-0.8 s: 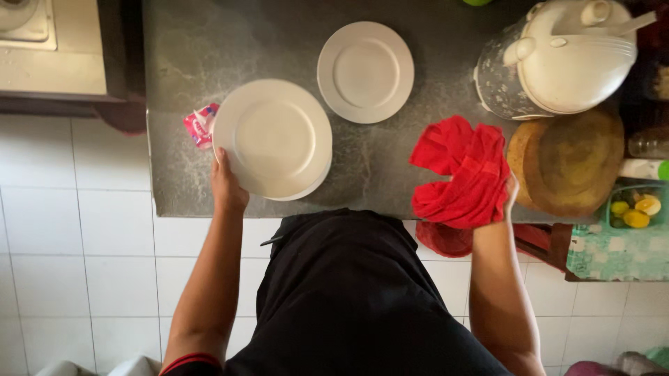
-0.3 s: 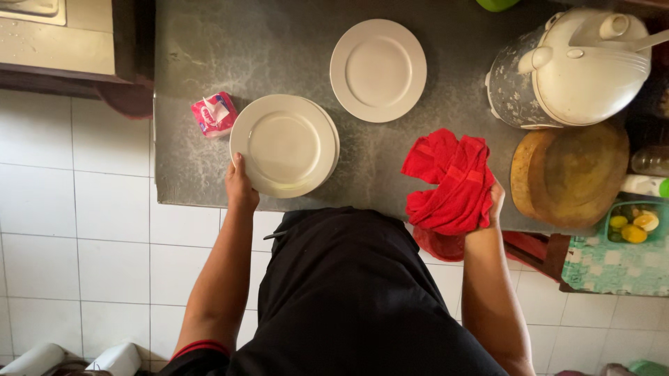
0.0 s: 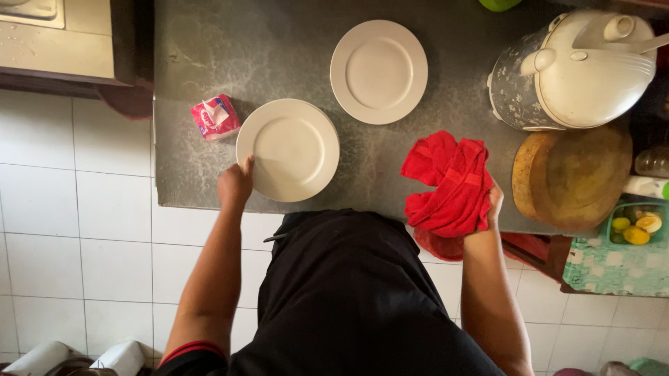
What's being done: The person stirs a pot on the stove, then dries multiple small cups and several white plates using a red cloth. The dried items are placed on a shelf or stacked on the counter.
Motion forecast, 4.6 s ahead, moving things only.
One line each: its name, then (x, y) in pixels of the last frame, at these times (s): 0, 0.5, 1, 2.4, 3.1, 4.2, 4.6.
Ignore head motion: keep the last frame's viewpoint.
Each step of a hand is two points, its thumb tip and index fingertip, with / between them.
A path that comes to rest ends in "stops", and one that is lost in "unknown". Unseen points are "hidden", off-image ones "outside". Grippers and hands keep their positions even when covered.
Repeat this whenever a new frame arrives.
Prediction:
red cloth: (450, 184) (450, 173) (450, 181) (480, 127) (431, 144) (447, 193) (443, 200)
white plate: (378, 72) (378, 72) (378, 71) (418, 127) (404, 79) (304, 118) (276, 162)
left hand: (251, 159)/(244, 172) (278, 119)/(264, 132) (348, 81)/(324, 71) (365, 113)/(379, 109) (331, 84)/(347, 77) (239, 125)/(258, 114) (224, 166)/(240, 159)
right hand: (485, 170)/(467, 155) (493, 154)/(465, 138) (491, 161)/(463, 150) (417, 150)/(417, 125) (391, 183)/(381, 161) (442, 174)/(459, 157) (445, 181)/(464, 165)

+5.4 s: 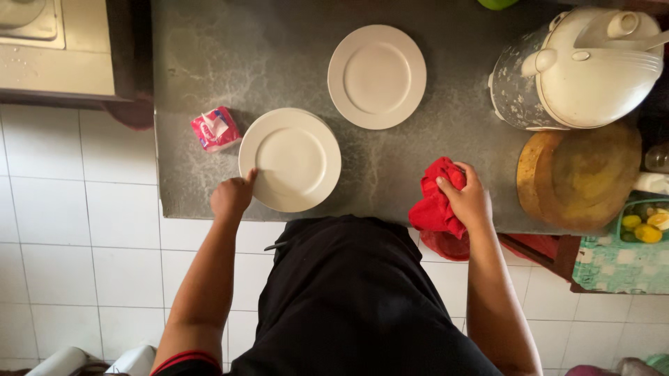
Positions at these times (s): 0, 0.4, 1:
red cloth: (438, 198) (433, 172) (435, 164)
left hand: (256, 171)/(244, 191) (317, 104)/(309, 108) (342, 90)/(326, 83)
right hand: (439, 179)/(456, 164) (431, 164)/(454, 152) (413, 171)/(430, 150)

